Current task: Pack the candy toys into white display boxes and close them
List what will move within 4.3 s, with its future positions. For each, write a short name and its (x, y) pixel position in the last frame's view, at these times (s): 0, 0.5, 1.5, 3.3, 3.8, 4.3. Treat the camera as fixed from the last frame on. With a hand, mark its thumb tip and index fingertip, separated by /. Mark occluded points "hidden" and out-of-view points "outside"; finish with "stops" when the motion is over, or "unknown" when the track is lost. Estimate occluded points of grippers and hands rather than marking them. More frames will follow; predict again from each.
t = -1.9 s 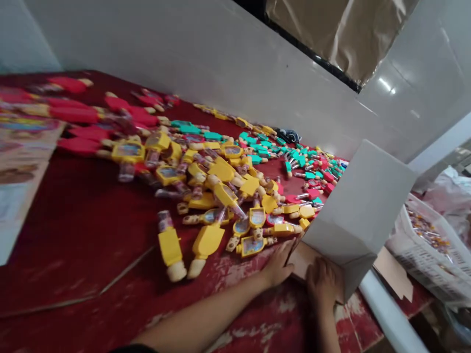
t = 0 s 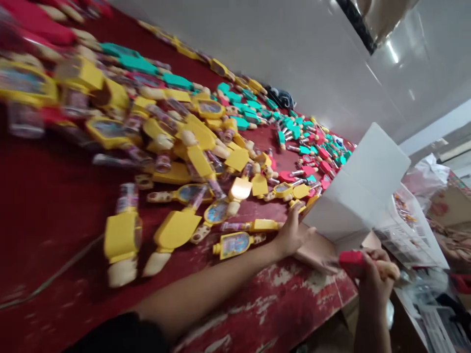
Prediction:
white cardboard display box: (353, 201) (359, 206) (370, 216) stops
red candy toy: (357, 264) (326, 230) (323, 226) stops
right hand: (355, 251)/(360, 254) (331, 225)/(332, 232) (315, 255)/(323, 247) (338, 282)/(337, 267) unknown

